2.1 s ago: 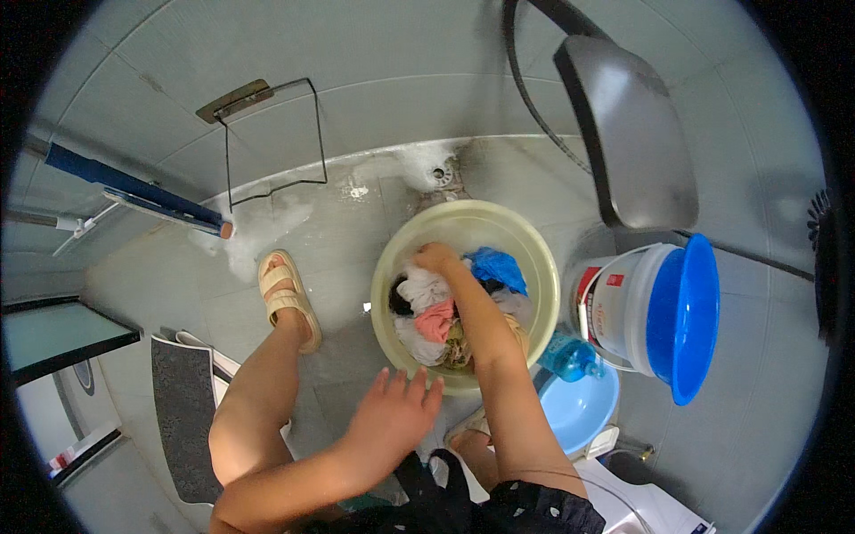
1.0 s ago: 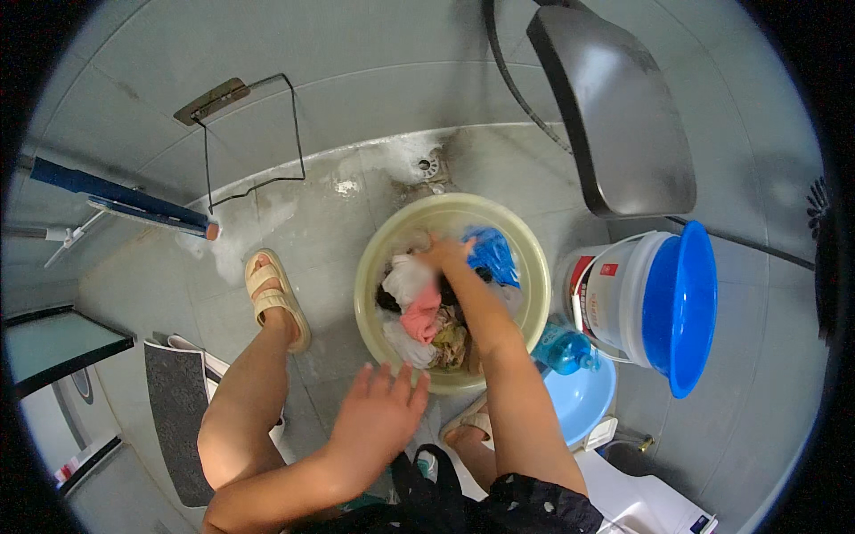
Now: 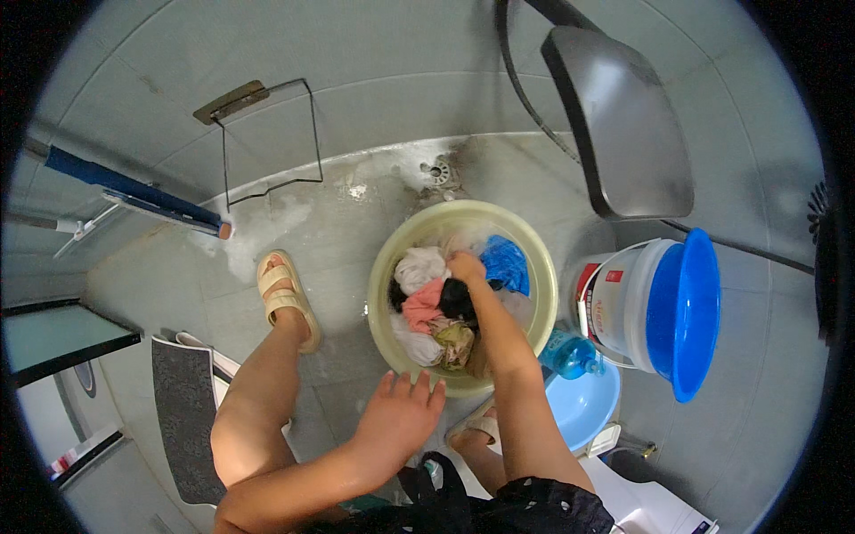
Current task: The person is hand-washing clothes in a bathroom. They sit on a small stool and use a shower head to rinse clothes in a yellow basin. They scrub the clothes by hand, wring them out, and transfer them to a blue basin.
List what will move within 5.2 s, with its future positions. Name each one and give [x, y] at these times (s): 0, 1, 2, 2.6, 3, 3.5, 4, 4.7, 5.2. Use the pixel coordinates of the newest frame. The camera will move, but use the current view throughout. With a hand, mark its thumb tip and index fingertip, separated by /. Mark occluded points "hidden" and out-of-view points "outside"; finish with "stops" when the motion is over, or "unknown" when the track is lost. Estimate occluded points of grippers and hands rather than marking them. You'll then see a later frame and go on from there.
yellow plastic basin: [462, 298] [458, 295] [441, 289] stops
small white garment: [421, 267] [421, 267] [421, 267] [421, 267] [421, 267] [424, 258] [427, 250] [410, 258] [447, 310]
beige garment: [461, 247] [451, 241] [456, 225] [457, 258] [461, 263] [461, 263] [461, 263] [441, 270] [490, 343]
blue garment: [505, 263] [505, 263] [505, 263] [478, 265] [462, 309] [467, 260] [496, 317] [497, 287] [497, 287]
black garment: [457, 300] [457, 300] [457, 300] [457, 300] [457, 300] [457, 300] [457, 300] [457, 300] [468, 267]
lime green garment: [472, 259] [472, 259] [472, 259] [472, 259] [472, 259] [472, 259] [472, 259] [492, 258] [502, 258]
left hand: [427, 421]/[435, 380] [375, 300]/[356, 283] [445, 223]/[425, 211] [433, 303]/[434, 292] [408, 334]/[408, 316] [433, 278]/[430, 275] [429, 259]/[414, 226] [402, 250]/[399, 257] [442, 280]/[439, 275]
right hand: [448, 260]/[453, 261] [508, 324]/[542, 329] [499, 254]/[488, 261] [469, 276]/[468, 279] [429, 332]/[449, 332] [449, 257]/[457, 264] [490, 305]/[493, 317] [450, 233]/[441, 242] [501, 292]/[503, 272]

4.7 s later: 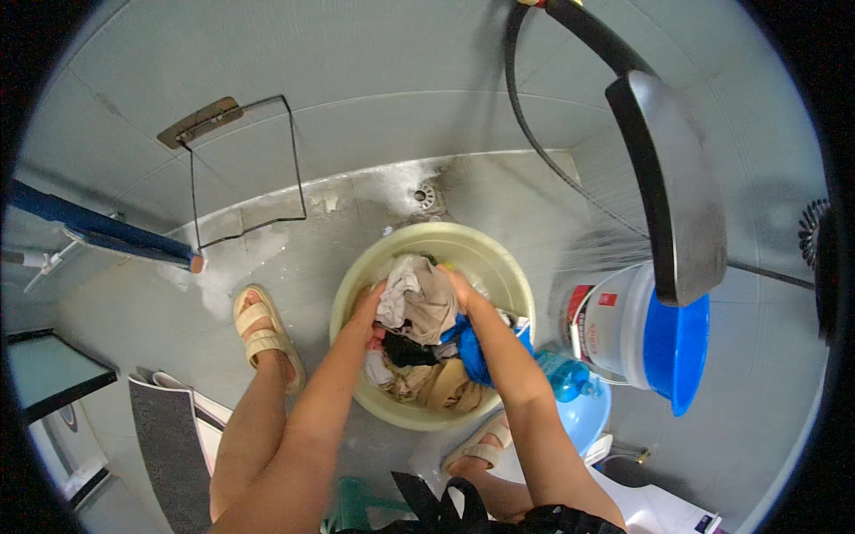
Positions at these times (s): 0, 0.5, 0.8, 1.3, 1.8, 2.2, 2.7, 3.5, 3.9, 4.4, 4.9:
small white garment: [398, 291] [446, 349] [413, 391] [425, 346] [423, 360] [411, 345] [416, 282] [481, 326] [454, 295] [445, 295] [462, 321]
beige garment: [432, 303] [485, 377] [455, 390] [455, 390] [455, 390] [455, 390] [455, 390] [414, 384] [428, 384] stops
black garment: [409, 350] [470, 308] [462, 356] [431, 307] [438, 321] [417, 282] stops
lime green garment: [497, 296] [500, 293] [483, 307] [480, 289] [455, 275] [473, 278] stops
left hand: [388, 281]/[383, 286] [437, 319]/[430, 310] [454, 353]/[439, 331] [405, 290]/[397, 303] [414, 299]/[410, 299] [410, 352]/[388, 333] [403, 289]/[388, 292] [463, 359]/[433, 332] [431, 341]/[406, 315] [416, 332]/[409, 313] [433, 327]/[428, 314]
right hand: [437, 262]/[427, 270] [500, 328]/[500, 306] [479, 362]/[489, 335] [427, 275]/[435, 276] [443, 294]/[451, 288] [433, 363]/[434, 335] [417, 297]/[426, 295] [512, 332]/[516, 322] [415, 324]/[419, 303] [435, 315]/[438, 289] [488, 322]/[487, 317]

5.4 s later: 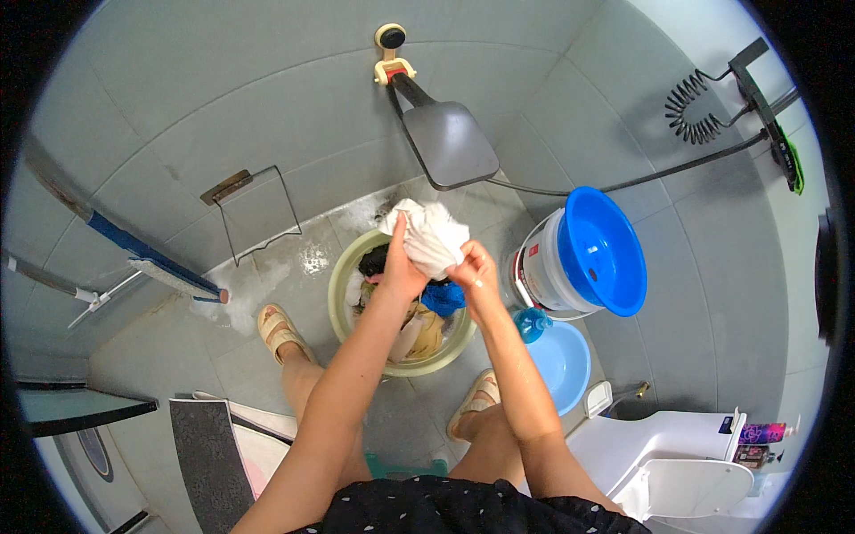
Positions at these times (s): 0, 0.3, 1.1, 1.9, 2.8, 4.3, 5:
small white garment: [429, 236] [429, 252] [464, 251] [439, 222] [433, 233] [424, 228] [417, 235]
left hand: [402, 219]/[428, 217] [427, 234]/[423, 219] [430, 245]/[422, 244] [390, 212]/[409, 227] [391, 209]/[429, 225] [427, 222]/[411, 203] [389, 199]/[433, 212]
right hand: [450, 265]/[459, 256] [461, 250]/[453, 248] [497, 228]/[491, 232] [461, 201]/[460, 196] [443, 222]/[442, 204] [447, 218]/[443, 207] [407, 249]/[420, 204]

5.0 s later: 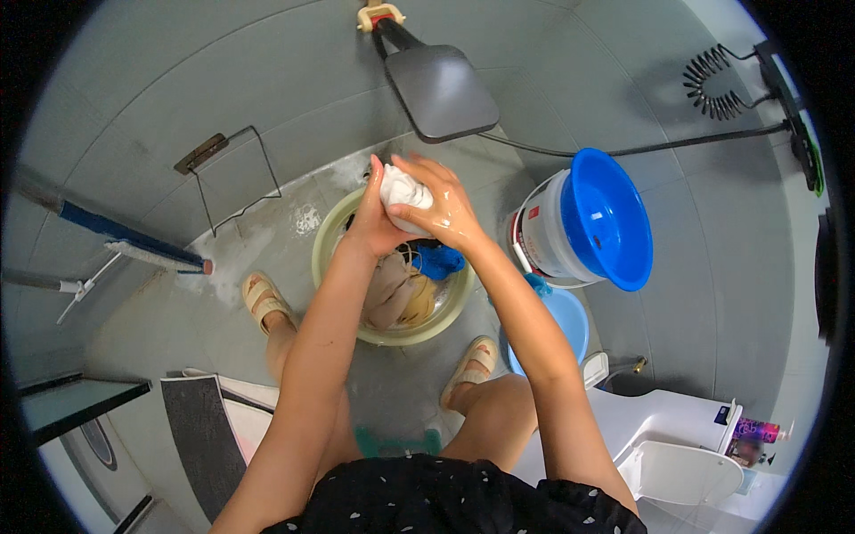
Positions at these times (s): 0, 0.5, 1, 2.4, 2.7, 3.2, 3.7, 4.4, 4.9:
small white garment: [405, 196] [409, 211] [414, 218] [601, 240] stops
beige garment: [389, 294] [389, 294] [389, 294] [379, 301] [383, 280] [426, 190] [447, 211] [423, 200] [436, 205]
left hand: [374, 156]/[424, 170] [404, 185]/[401, 191] [406, 177]/[405, 187] [365, 195]/[359, 201] [366, 196]/[360, 201] [394, 157]/[428, 165] [423, 171]/[443, 186] [410, 175]/[430, 179] [432, 182]/[433, 195]
right hand: [395, 212]/[409, 162] [426, 182]/[426, 191] [433, 198]/[424, 189] [393, 316]/[376, 280] [395, 277]/[398, 261] [435, 196]/[442, 184] [457, 187]/[450, 183] [409, 202]/[420, 184] [444, 185]/[436, 196]

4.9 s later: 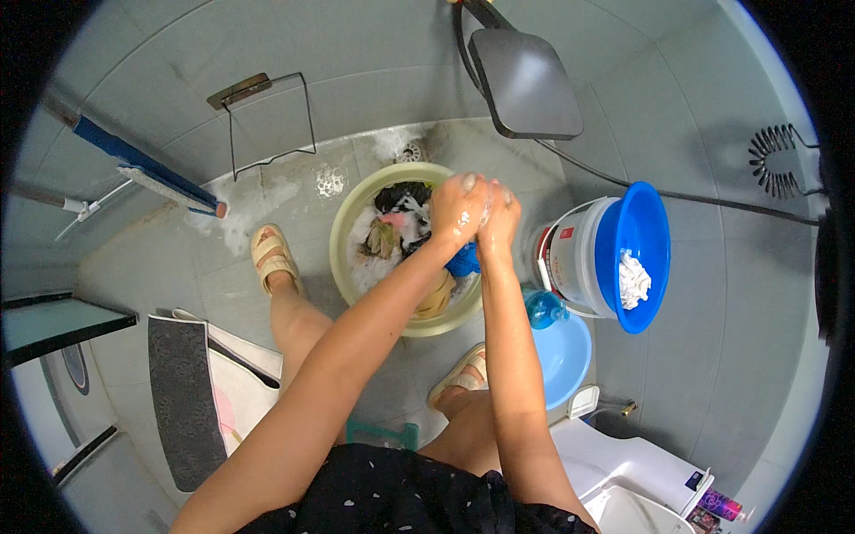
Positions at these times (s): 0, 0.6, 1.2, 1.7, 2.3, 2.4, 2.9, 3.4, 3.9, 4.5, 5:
beige garment: [481, 202] [479, 184] [474, 194] [472, 191] [690, 259] [642, 263] [648, 244] stops
large white garment: hidden hidden hidden hidden hidden hidden hidden hidden [391, 305] [449, 250] [510, 210]
lime green garment: [446, 207] [446, 207] [446, 207] [446, 207] [446, 207] [446, 207] [449, 206] [425, 221] [421, 208] stops
left hand: [482, 176]/[479, 190] [455, 148]/[441, 168] [465, 160]/[479, 164] [471, 156]/[466, 172] [434, 189]/[428, 187] [435, 194]/[428, 191] [410, 180]/[400, 176] [407, 187]/[395, 181] [417, 196]/[407, 190] [431, 197]/[429, 193] [461, 245]/[466, 216]
right hand: [493, 182]/[480, 191] [499, 162]/[498, 159] [448, 184]/[467, 167] [483, 157]/[473, 162] [692, 251]/[712, 253] [644, 251]/[672, 241] [416, 241]/[428, 212] [420, 265]/[422, 258] [382, 277]/[379, 269] [441, 245]/[442, 238] [540, 146]/[533, 146]

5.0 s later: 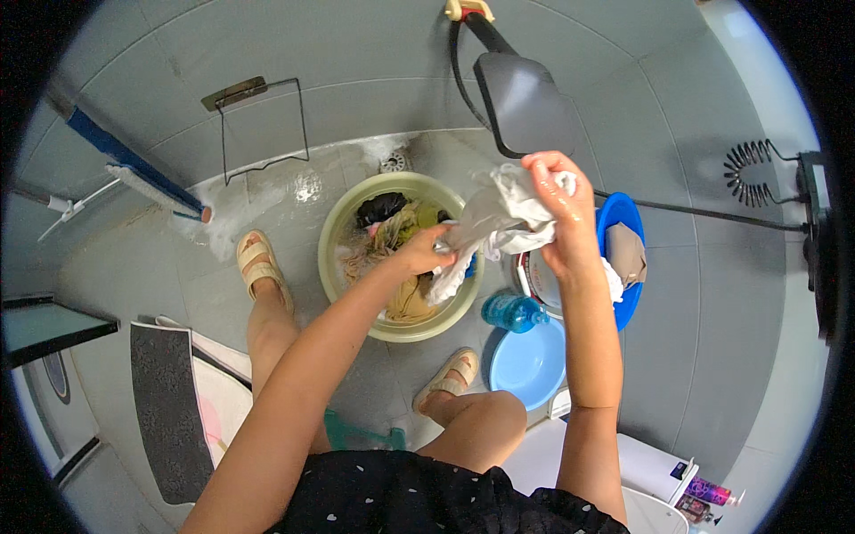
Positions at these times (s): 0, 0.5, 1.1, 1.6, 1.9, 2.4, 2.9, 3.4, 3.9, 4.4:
large white garment: [501, 222] [439, 194] [465, 214] [458, 212] [458, 219] [464, 212] [455, 199] [456, 202] [472, 214] [472, 205]
left hand: [450, 253]/[453, 225] [454, 180]/[468, 180] [443, 181]/[466, 190] [445, 165]/[460, 179] [470, 191]/[464, 185] [453, 170]/[456, 175] [421, 162]/[469, 187] [453, 178]/[440, 182] [472, 196]/[454, 189] [448, 170]/[454, 183]
right hand: [538, 166]/[530, 166] [481, 204]/[493, 178] [497, 191]/[470, 180] [487, 196]/[477, 184] [474, 189]/[450, 185] [498, 177]/[463, 173] [456, 207]/[476, 184] [484, 181]/[466, 175] [491, 193]/[465, 187] [504, 202]/[477, 193]

